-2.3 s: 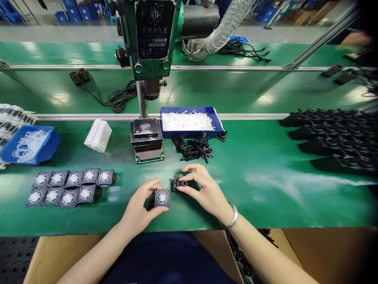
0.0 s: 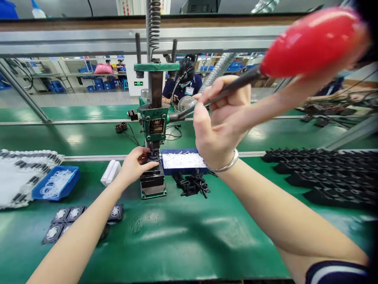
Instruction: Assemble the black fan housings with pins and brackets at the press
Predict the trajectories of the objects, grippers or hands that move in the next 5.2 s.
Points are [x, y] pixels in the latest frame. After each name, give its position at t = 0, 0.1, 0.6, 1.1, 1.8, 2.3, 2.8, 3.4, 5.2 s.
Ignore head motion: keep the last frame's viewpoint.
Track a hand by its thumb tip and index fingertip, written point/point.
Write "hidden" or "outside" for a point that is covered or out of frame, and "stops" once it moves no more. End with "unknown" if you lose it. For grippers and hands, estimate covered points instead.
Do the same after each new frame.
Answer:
black fan housing with white impeller: [151, 163] [152, 165] [240, 203] outside stops
black fan housing with white impeller: [116, 212] [116, 212] [116, 212] [116, 212] [116, 212] [129, 214] [161, 225] [162, 225] [152, 163]
black plastic bracket cover: [153, 159] [154, 159] [239, 197] outside stops
black plastic bracket cover: [215, 172] [215, 172] [215, 172] [215, 172] [218, 170] [221, 186] [167, 222] [166, 223] [154, 158]
press lever with red knob: [236, 84] [225, 67] hidden hidden hidden hidden hidden hidden [235, 94]
left hand: [158, 162]/[151, 153] [159, 165]/[152, 157] [207, 218]/[202, 193] [213, 238]/[223, 222] [205, 243]/[218, 228] [127, 217]/[133, 200] [164, 233]/[160, 207] [164, 234]/[162, 208] [158, 163]/[152, 154]
right hand: [194, 102]/[225, 62] [203, 108]/[262, 51] [219, 204]/[225, 196] outside [212, 170]/[214, 168] [220, 186]/[220, 185] [165, 227]/[166, 220] [163, 230]/[164, 222] [196, 100]/[206, 87]

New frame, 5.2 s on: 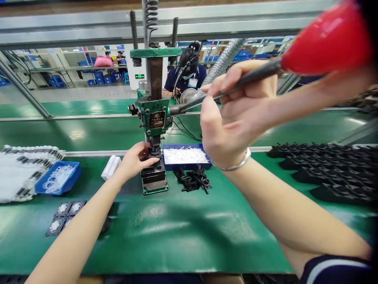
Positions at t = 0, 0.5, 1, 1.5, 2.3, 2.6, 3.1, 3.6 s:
black fan housing with white impeller: [153, 159] [209, 200] [377, 218] outside hidden hidden hidden hidden
black fan housing with white impeller: hidden hidden hidden hidden hidden [104, 225] [165, 229] [162, 227]
black plastic bracket cover: [155, 154] [203, 198] outside outside hidden hidden hidden hidden
black plastic bracket cover: hidden hidden hidden hidden [212, 199] [189, 217] [182, 222] [166, 224]
left hand: [159, 159]/[153, 149] [199, 207]/[202, 196] [224, 241]/[229, 230] [221, 237]/[224, 231] [140, 224]/[141, 200] [105, 228]/[109, 209] [169, 236]/[163, 212] [169, 235]/[163, 214]
right hand: [200, 89]/[212, 73] [192, 205]/[201, 191] [374, 207]/outside outside [205, 197]/[215, 200] [185, 220]/[187, 217] [180, 227]/[180, 222] [164, 234]/[167, 227]

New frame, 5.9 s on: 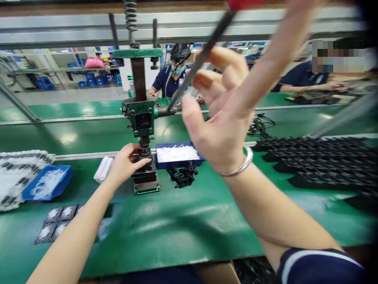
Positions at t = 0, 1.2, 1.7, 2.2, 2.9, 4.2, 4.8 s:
black fan housing with white impeller: [144, 159] hidden [350, 193] hidden hidden hidden hidden
black fan housing with white impeller: [97, 207] [97, 207] [97, 207] [100, 210] [155, 221] [139, 173] [144, 158]
black plastic bracket cover: [145, 154] hidden [351, 189] hidden hidden hidden hidden
black plastic bracket cover: hidden hidden hidden [191, 169] [167, 210] [141, 168] [147, 153]
press lever with red knob: [204, 54] hidden hidden hidden hidden hidden [199, 90]
left hand: [149, 161]/[142, 152] [210, 226]/[217, 218] [206, 228]/[216, 223] [103, 213]/[108, 194] [160, 229]/[152, 204] [146, 180]/[141, 166] [152, 160]/[145, 149]

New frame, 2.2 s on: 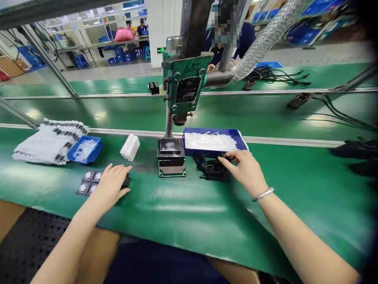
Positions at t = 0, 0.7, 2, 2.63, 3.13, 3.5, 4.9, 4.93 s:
black fan housing with white impeller: [125, 181] [176, 202] [167, 154] [174, 138] [178, 141] [246, 186] hidden hidden
black plastic bracket cover: [227, 160] [190, 194] [169, 149] [177, 133] [179, 136] [249, 185] hidden hidden
left hand: [128, 184]/[133, 169] [181, 213]/[176, 188] [175, 163]/[170, 147] [183, 142]/[176, 129] [186, 146]/[178, 135] [225, 185]/[241, 176] unknown
right hand: [219, 156]/[224, 157] [188, 200]/[188, 194] [225, 107]/[236, 82] unknown

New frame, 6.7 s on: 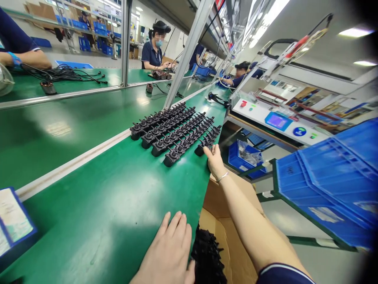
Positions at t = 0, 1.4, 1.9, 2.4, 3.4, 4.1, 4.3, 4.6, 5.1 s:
left hand: [198, 261]/[191, 226] [198, 261]/[192, 227] [181, 267]/[183, 233] [171, 279]/[177, 244] outside/[179, 247] unknown
right hand: [206, 145]/[208, 140] [194, 148]/[202, 140] [195, 150]/[200, 146] [202, 138]/[206, 136] [201, 140]/[205, 138] outside outside unknown

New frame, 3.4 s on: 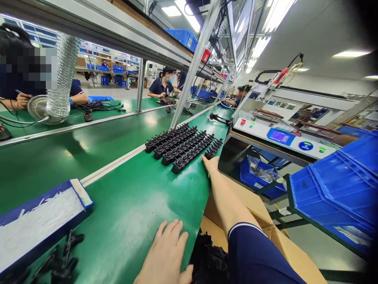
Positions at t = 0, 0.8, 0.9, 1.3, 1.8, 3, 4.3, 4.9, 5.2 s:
left hand: [188, 267]/[188, 236] outside unknown
right hand: [204, 153]/[207, 151] [72, 267]/[65, 254] [69, 267]/[69, 255] unknown

